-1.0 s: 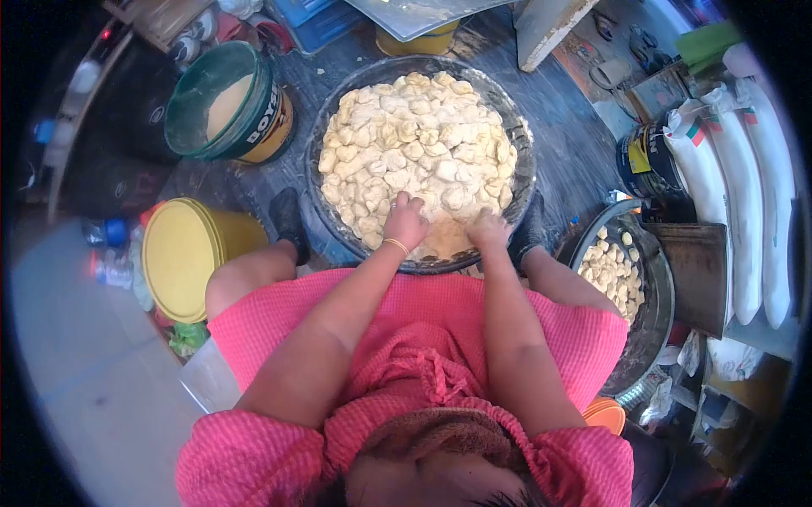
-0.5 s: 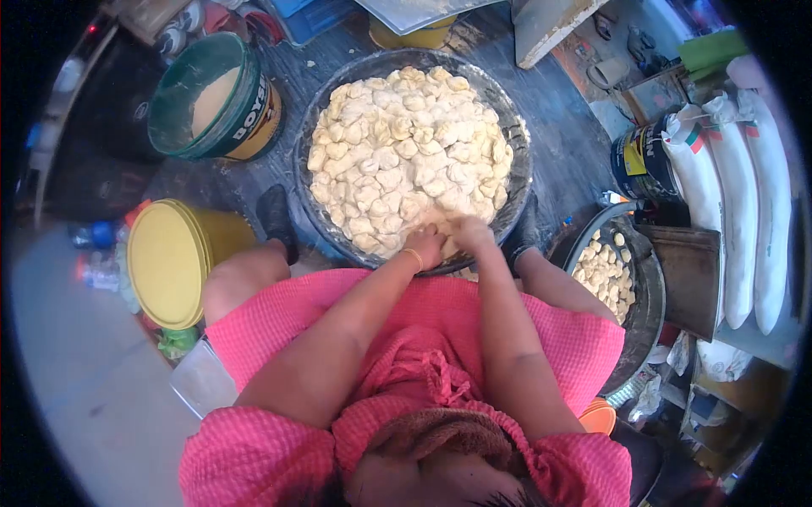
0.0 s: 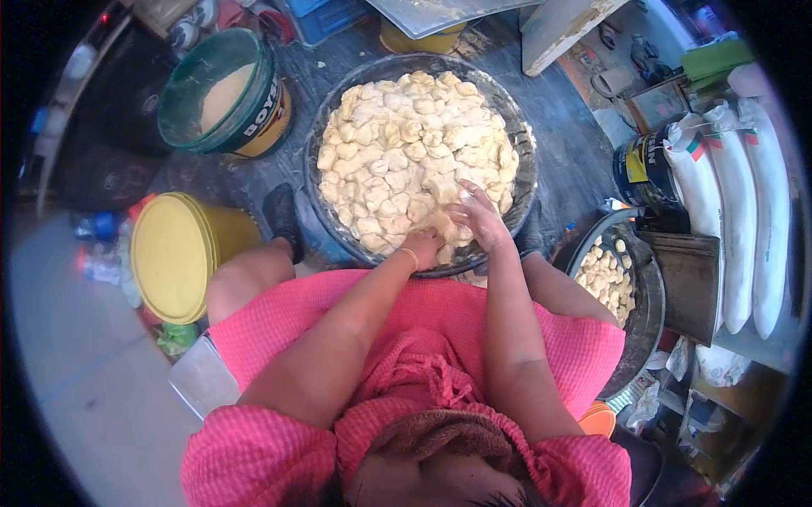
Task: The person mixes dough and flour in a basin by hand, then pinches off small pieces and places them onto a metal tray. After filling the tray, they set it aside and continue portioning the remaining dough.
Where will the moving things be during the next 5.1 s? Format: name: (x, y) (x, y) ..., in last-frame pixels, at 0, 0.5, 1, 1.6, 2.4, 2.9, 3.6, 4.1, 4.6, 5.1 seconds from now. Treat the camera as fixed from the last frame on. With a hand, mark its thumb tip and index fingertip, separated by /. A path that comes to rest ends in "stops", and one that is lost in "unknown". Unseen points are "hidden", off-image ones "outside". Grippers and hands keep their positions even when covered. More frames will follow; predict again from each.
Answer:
left hand: (436, 259)/(440, 246) (413, 196)/(402, 170) (397, 194)/(361, 192) (399, 199)/(378, 205) (436, 209)/(431, 203) (432, 187)/(422, 167) (432, 208)/(415, 183) (433, 176)/(419, 159) (440, 175)/(430, 164) (428, 167)/(423, 166)
right hand: (466, 196)/(459, 188) (404, 244)/(415, 227) (435, 214)/(439, 213) (427, 232)/(437, 223) (444, 132)/(468, 120) (452, 178)/(468, 143) (445, 177)/(462, 148) (444, 191)/(444, 182) (463, 171)/(472, 161) (453, 148)/(462, 146)

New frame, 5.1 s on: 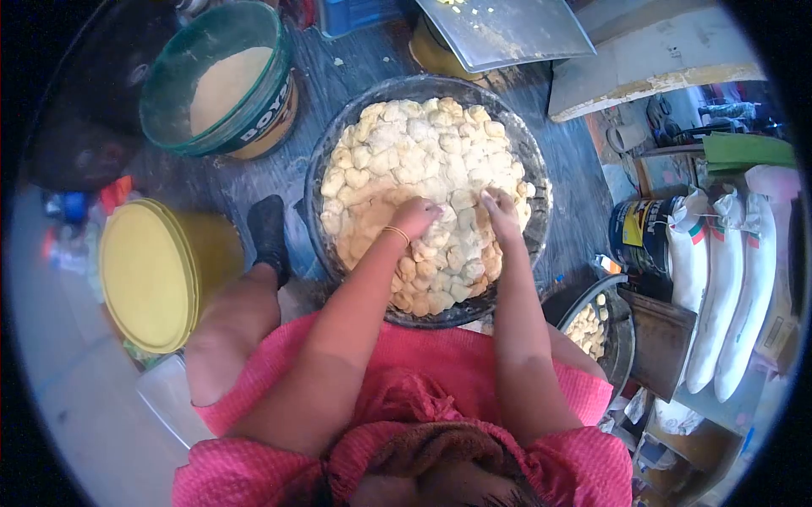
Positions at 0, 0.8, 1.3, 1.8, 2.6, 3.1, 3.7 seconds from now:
pile of floured dough pieces: (426, 199) (436, 203) (444, 202) (476, 249) (445, 217) (432, 205) (432, 204)
handful of floured dough pieces: hidden (432, 232) (429, 264) (545, 247) hidden hidden hidden
left hand: (444, 214)/(436, 207) (443, 253)/(427, 216) (415, 291)/(427, 248) (539, 260)/(536, 230) (452, 268)/(427, 233) (405, 297)/(411, 271) (412, 295)/(410, 274)
right hand: (475, 198)/(481, 194) (424, 258)/(444, 221) (430, 290)/(441, 250) (554, 275)/(559, 232) (574, 282)/(577, 249) (435, 305)/(457, 267) (457, 293)/(464, 270)

